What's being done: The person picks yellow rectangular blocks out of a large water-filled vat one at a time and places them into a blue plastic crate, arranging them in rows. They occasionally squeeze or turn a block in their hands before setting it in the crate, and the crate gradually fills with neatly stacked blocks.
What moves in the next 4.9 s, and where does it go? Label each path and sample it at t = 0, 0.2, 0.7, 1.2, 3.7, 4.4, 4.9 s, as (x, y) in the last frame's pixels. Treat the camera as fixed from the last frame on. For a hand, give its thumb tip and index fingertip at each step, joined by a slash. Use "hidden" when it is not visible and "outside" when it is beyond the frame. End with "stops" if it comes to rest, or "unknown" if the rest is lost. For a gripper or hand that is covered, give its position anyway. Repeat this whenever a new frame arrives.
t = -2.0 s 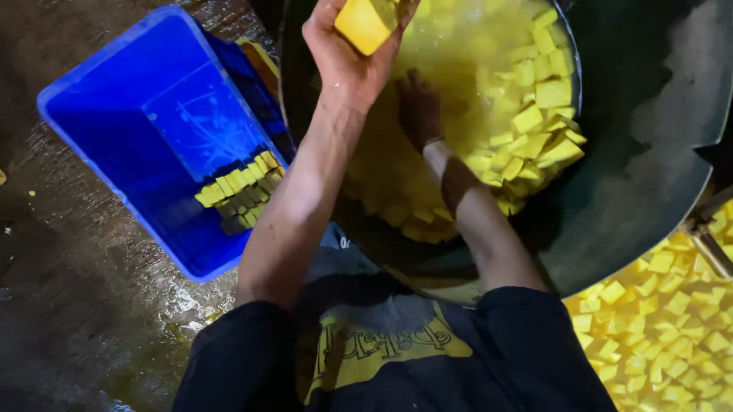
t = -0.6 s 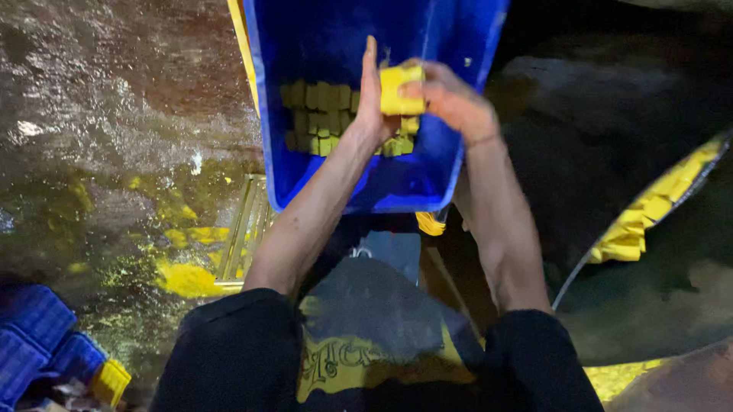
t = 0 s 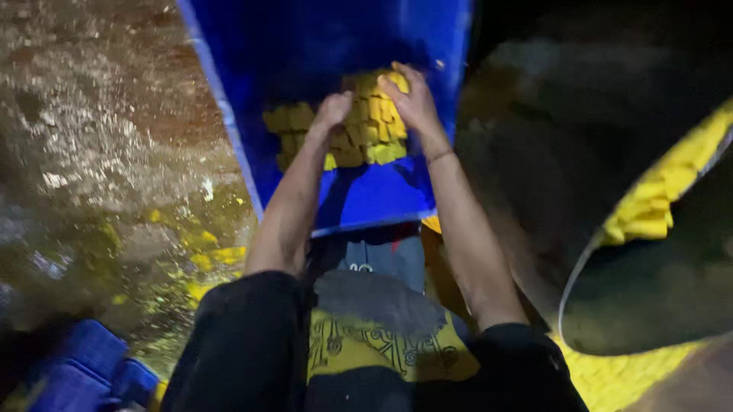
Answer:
stack of yellow blocks: hidden hidden hidden hidden hidden (520, 90) (400, 128)
left hand: (361, 71)/(342, 68) (364, 55)/(330, 44) (624, 162)/(649, 156) (525, 147)/(546, 137) unknown
right hand: (370, 71)/(388, 51) (407, 160)/(413, 127) (570, 186)/(588, 170) (583, 163)/(585, 147) (514, 70)/(517, 72) (568, 183)/(596, 154) (393, 156)/(421, 77)

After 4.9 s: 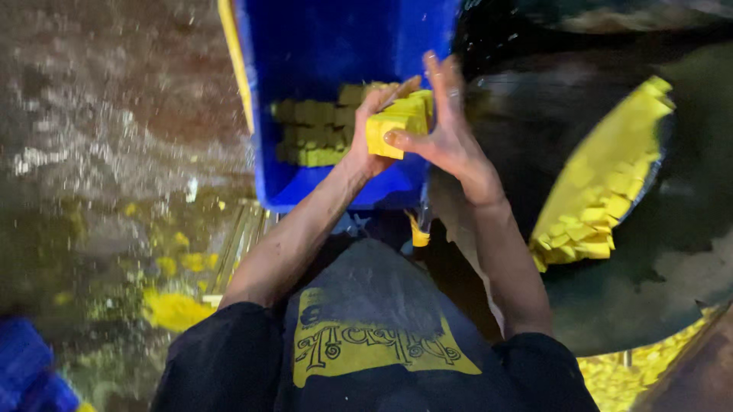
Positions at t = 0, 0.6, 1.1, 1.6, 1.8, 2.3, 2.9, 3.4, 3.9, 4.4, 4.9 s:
stack of yellow blocks: (397, 124) (309, 100) hidden hidden hidden hidden hidden hidden hidden hidden hidden
stack of yellow blocks: hidden hidden hidden hidden hidden hidden (523, 157) (573, 169) (594, 110) (644, 105) (603, 86)
left hand: (380, 85)/(414, 85) (287, 124)/(288, 129) (353, 102)/(329, 79) (518, 230)/(505, 229) (471, 229)/(462, 225) (517, 188)/(514, 182) (529, 169)/(534, 161) (588, 143)/(594, 149) (609, 82)/(621, 81) (637, 80)/(664, 76) (582, 74)/(621, 48)
right hand: (393, 134)/(423, 72) (282, 75)/(295, 59) (397, 180)/(398, 150) (507, 213)/(524, 210) (484, 202)/(493, 201) (567, 162)/(563, 161) (588, 129)/(593, 123) (594, 168)/(592, 162) (608, 85)/(616, 80) (609, 77)/(606, 65) (567, 106)/(557, 97)

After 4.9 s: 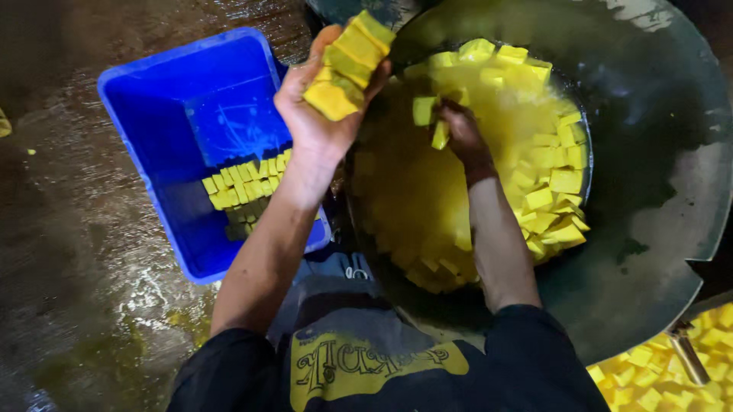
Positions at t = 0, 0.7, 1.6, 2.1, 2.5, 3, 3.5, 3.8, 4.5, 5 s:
stack of yellow blocks: (348, 66) (294, 134) (290, 153) hidden hidden hidden hidden hidden hidden hidden
stack of yellow blocks: hidden hidden hidden hidden hidden hidden hidden hidden (473, 161) (438, 86)
left hand: (313, 66)/(338, 33) (284, 116)/(312, 97) (231, 188)/(247, 190) (276, 127)/(285, 117) (459, 215)/(470, 207) (423, 194)/(426, 182) (451, 144)/(457, 122) (442, 150)/(448, 128) (465, 127)/(481, 130) (417, 61)/(451, 55)
right hand: (426, 95)/(421, 92) (281, 150)/(290, 116) (254, 146)/(282, 121) (273, 233)/(284, 188) (455, 228)/(468, 213) (423, 212)/(432, 201) (466, 126)/(481, 124) (451, 127)/(464, 131) (479, 146)/(488, 136) (439, 98)/(452, 64)

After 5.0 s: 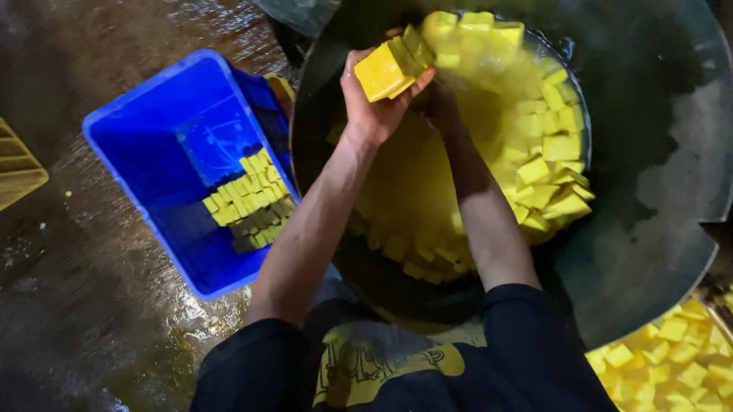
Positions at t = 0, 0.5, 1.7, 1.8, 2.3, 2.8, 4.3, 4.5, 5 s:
stack of yellow blocks: (392, 65) (359, 73) (252, 183) (248, 179) (238, 185) hidden hidden hidden hidden
left hand: (363, 43)/(397, 28) (323, 61)/(354, 32) (242, 161)/(271, 149) (232, 161)/(269, 154) (230, 214)/(248, 209) (272, 196)/(262, 198) (476, 148)/(471, 134) (475, 154)/(472, 142) (452, 112)/(470, 111)
right hand: (405, 76)/(411, 36) (391, 91)/(404, 72) (221, 189)/(226, 150) (220, 181)/(226, 174) (206, 181)/(211, 162) (249, 220)/(253, 198) (465, 109)/(481, 100) (461, 108)/(475, 96) (456, 149)/(469, 136)

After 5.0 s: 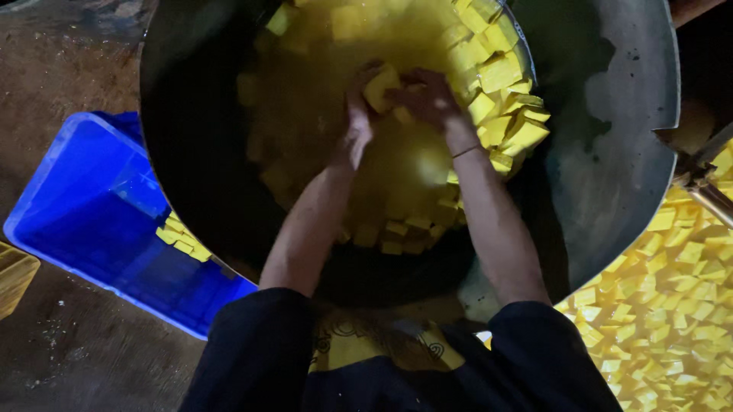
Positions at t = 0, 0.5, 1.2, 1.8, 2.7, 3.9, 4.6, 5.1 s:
stack of yellow blocks: (381, 89) (350, 90) (247, 44) (150, 140) (191, 184) hidden hidden hidden
left hand: (362, 52)/(385, 40) (320, 56)/(346, 32) (187, 41)/outside (110, 150)/(105, 114) (170, 180)/(199, 150) (315, 186)/(306, 167) (381, 205)/(380, 192) (394, 42)/(388, 35)
right hand: (386, 91)/(396, 69) (337, 60)/(336, 40) (268, 33)/(253, 11) (259, 159)/(246, 130) (153, 204)/(157, 194) (347, 249)/(349, 222) (370, 192)/(370, 180) (406, 34)/(410, 17)

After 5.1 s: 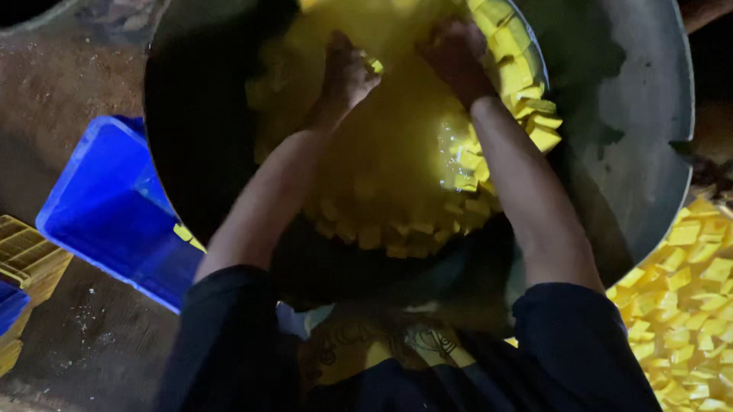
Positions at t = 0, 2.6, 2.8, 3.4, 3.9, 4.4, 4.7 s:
stack of yellow blocks: (372, 66) hidden (175, 168) (196, 227) (165, 202) hidden hidden
right hand: (406, 41)/(411, 24) (302, 137)/(296, 121) (262, 207)/(253, 183) (176, 254)/(121, 220) (154, 216)/(162, 203) (172, 211)/(176, 194) (214, 298)/(208, 271)

